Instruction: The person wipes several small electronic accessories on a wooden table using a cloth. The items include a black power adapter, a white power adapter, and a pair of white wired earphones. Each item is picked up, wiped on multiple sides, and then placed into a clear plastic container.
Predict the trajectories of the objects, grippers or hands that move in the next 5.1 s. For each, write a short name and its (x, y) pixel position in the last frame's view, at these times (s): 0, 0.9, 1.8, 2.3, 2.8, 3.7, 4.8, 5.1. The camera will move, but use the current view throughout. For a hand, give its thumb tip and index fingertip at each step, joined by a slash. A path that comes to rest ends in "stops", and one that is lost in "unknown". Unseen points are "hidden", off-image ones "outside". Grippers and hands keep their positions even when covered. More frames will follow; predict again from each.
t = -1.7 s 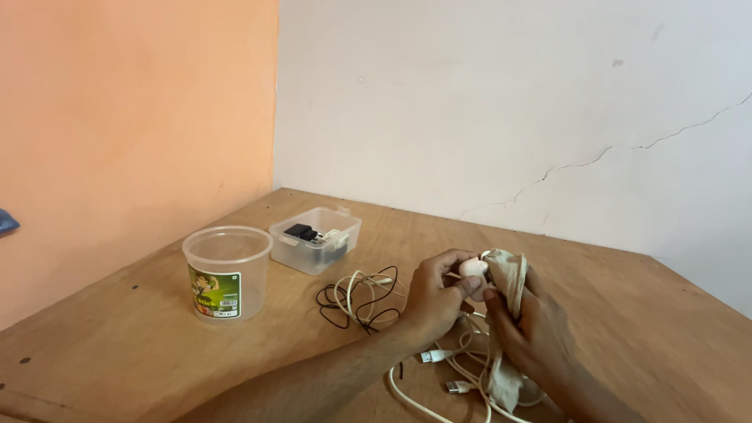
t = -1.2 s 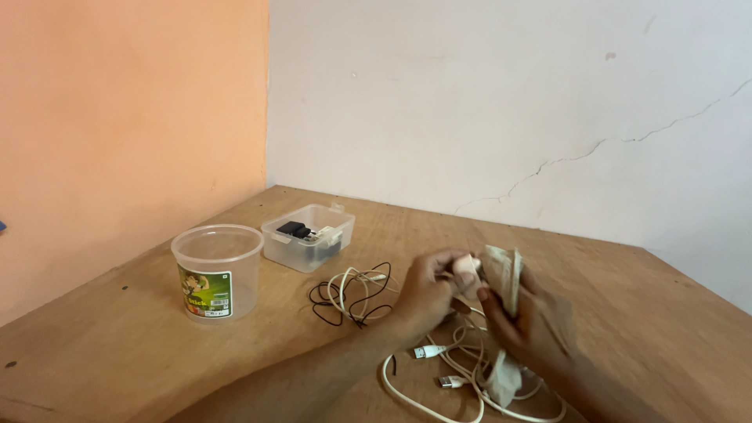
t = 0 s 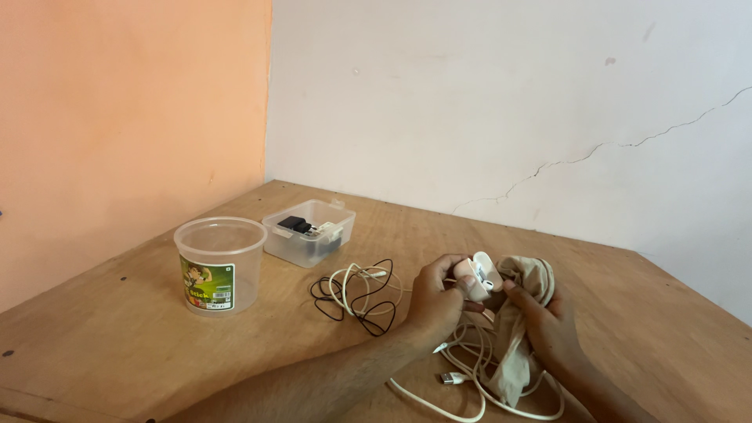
white earbud charging case: (476, 277) (468, 288) (473, 297) (482, 315) (484, 296) (481, 286) (466, 286) (469, 289)
beige cloth: (519, 313) (503, 319) (511, 322) (514, 324) (542, 309) (521, 326) (493, 298) (487, 297)
left hand: (472, 276)/(475, 263) (465, 281)/(475, 279) (473, 287)/(480, 284) (483, 312)/(487, 302) (482, 294)/(485, 281) (480, 285)/(478, 272) (467, 306)/(468, 289) (466, 313)/(456, 294)
right hand: (512, 283)/(507, 278) (501, 318)/(501, 298) (513, 312)/(519, 300) (517, 314)/(504, 301) (538, 284)/(535, 273) (517, 284)/(513, 286) (477, 305)/(482, 288) (478, 310)/(477, 295)

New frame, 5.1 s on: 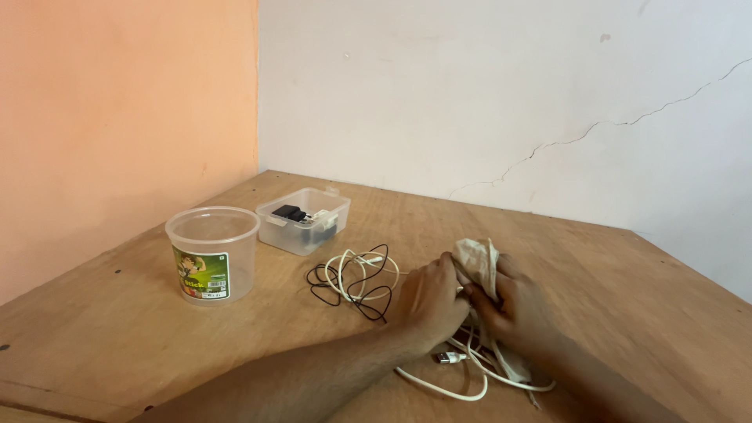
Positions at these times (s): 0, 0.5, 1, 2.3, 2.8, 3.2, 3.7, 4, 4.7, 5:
white earbud charging case: (461, 272) (466, 275) (470, 278) (446, 276) (442, 276) (422, 248) (440, 261) (436, 246) (440, 241) (442, 238)
beige cloth: (479, 280) (494, 285) (510, 297) (466, 266) (470, 265) (446, 276) (467, 270) (454, 269) (465, 271) (467, 268)
left hand: (459, 296)/(449, 277) (480, 298)/(455, 265) (477, 290)/(464, 268) (433, 242)/(469, 261) (435, 248)/(462, 248) (414, 239)/(441, 249) (429, 242)/(445, 260) (424, 236)/(442, 247) (440, 244)/(448, 252) (448, 245)/(448, 245)
right hand: (471, 292)/(469, 278) (481, 289)/(475, 264) (494, 279)/(492, 270) (461, 298)/(458, 281) (464, 295)/(459, 283) (452, 315)/(444, 285) (464, 285)/(458, 299) (458, 304)/(451, 299) (465, 296)/(456, 290) (476, 295)/(465, 284)

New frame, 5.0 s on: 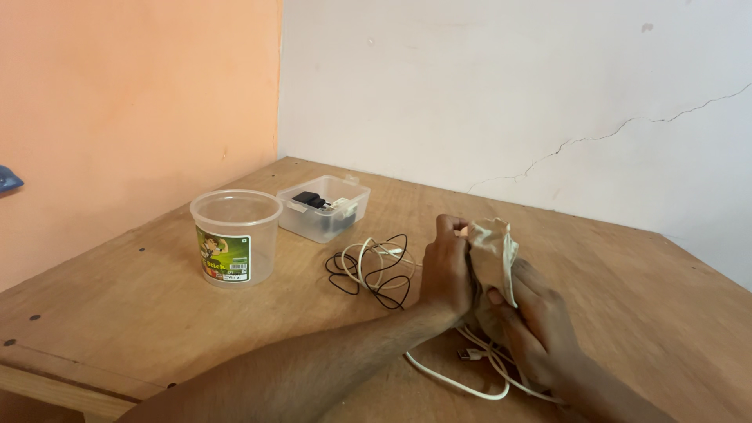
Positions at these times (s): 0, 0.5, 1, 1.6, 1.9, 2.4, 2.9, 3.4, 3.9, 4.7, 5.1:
white earbud charging case: (464, 234) (470, 236) (468, 233) hidden hidden hidden hidden hidden (463, 267) (482, 263) (492, 260)
beige cloth: (491, 266) (497, 261) (495, 261) (492, 264) (476, 261) (482, 260) (480, 261) (487, 263) (482, 261) (498, 290) (506, 304)
left hand: (471, 241)/(470, 241) (472, 241)/(476, 254) (466, 237)/(477, 245) (460, 237)/(464, 254) (441, 230)/(462, 246) (447, 227)/(479, 258) (444, 223)/(477, 260) (449, 219)/(481, 260) (450, 228)/(480, 255) (480, 244)/(472, 247) (488, 240)/(490, 230)
right hand: (500, 293)/(488, 282) (499, 288)/(485, 279) (496, 288)/(485, 274) (485, 293)/(477, 287) (471, 292)/(465, 284) (474, 298)/(471, 300) (477, 292)/(470, 288) (485, 284)/(479, 293) (481, 282)/(472, 299) (505, 262)/(485, 262) (514, 260)/(497, 263)

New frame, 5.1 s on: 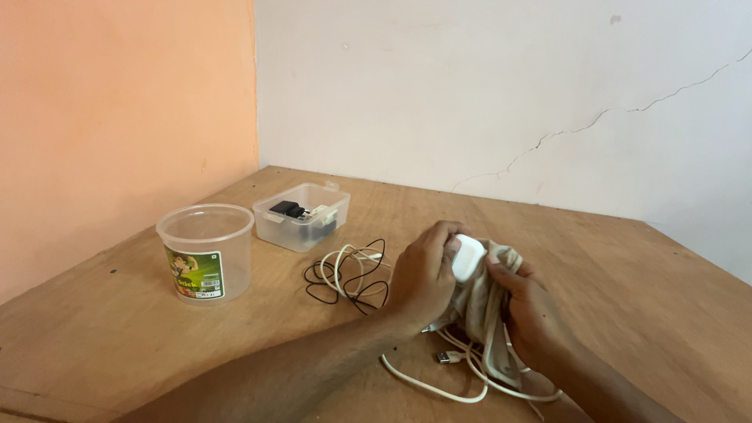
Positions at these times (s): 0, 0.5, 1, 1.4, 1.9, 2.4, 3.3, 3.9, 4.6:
white earbud charging case: (468, 257) (478, 266) (479, 272) (478, 273) (482, 287) (483, 261) (475, 260) (476, 262) (480, 264)
beige cloth: (486, 300) (500, 303) (508, 309) (508, 309) (512, 320) (511, 305) (501, 315) (505, 315) (509, 313)
left hand: (461, 237)/(464, 227) (467, 252)/(471, 240) (493, 295)/(477, 252) (495, 299)/(472, 257) (497, 312)/(478, 271) (490, 287)/(482, 240) (480, 285)/(471, 238) (479, 286)/(473, 239) (479, 286)/(480, 241)
right hand: (491, 255)/(476, 258) (496, 259)/(486, 265) (500, 258)/(489, 267) (500, 258)/(488, 265) (507, 274)/(505, 279) (504, 259)/(495, 265) (490, 266)/(481, 288) (491, 269)/(484, 280) (495, 271)/(487, 268)

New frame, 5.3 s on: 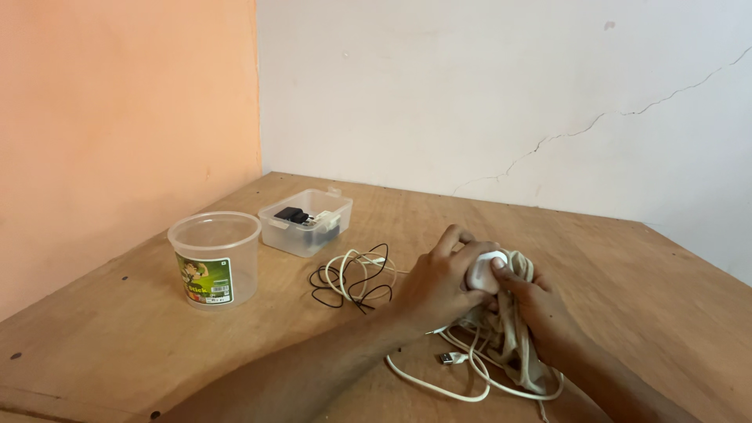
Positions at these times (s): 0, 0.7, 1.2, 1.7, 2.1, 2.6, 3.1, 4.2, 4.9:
white earbud charging case: (486, 270) (486, 270) (488, 274) (490, 272) (487, 270) (470, 252) (464, 248) (477, 257) (497, 251)
beige cloth: (512, 317) (514, 312) (517, 310) (518, 313) (521, 312) (500, 281) (491, 286) (498, 285) (521, 274)
left hand: (493, 297)/(492, 247) (481, 265)/(478, 253) (481, 274)/(483, 257) (483, 274)/(482, 258) (484, 266)/(483, 252) (485, 264)/(466, 244) (467, 242)/(469, 243) (476, 247)/(478, 272) (482, 245)/(482, 259)
right hand: (497, 262)/(487, 274) (500, 261)/(488, 265) (498, 277)/(500, 258) (497, 283)/(495, 267) (494, 274)/(502, 266) (487, 270)/(484, 261) (471, 277)/(469, 273) (477, 292)/(478, 262) (518, 251)/(523, 237)

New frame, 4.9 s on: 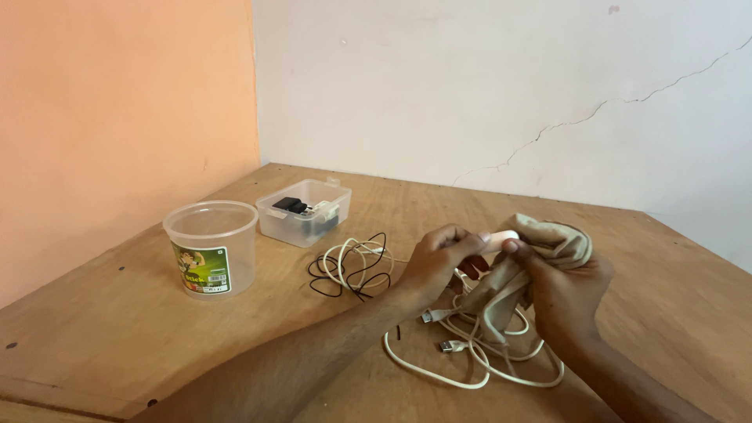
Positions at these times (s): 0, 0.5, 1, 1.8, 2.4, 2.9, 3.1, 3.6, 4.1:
white earbud charging case: (497, 242) (476, 228) (480, 244) (476, 242) (472, 238) (478, 249) (486, 247) (495, 261) (488, 256)
beige cloth: (522, 264) (503, 274) (515, 270) (509, 273) (496, 267) (503, 284) (516, 283) (526, 295) (527, 293)
left hand: (482, 236)/(481, 250) (478, 236)/(487, 256) (483, 242)/(476, 240) (478, 237)/(477, 232) (471, 231)/(471, 224) (475, 240)/(476, 229) (484, 253)/(482, 225) (490, 252)/(496, 234) (479, 243)/(486, 234)
right hand: (518, 242)/(523, 228) (490, 267)/(492, 264) (498, 258)/(510, 234) (495, 257)/(495, 247) (484, 270)/(486, 252) (494, 268)/(493, 254) (501, 253)/(499, 242) (508, 262)/(501, 248) (508, 251)/(510, 256)

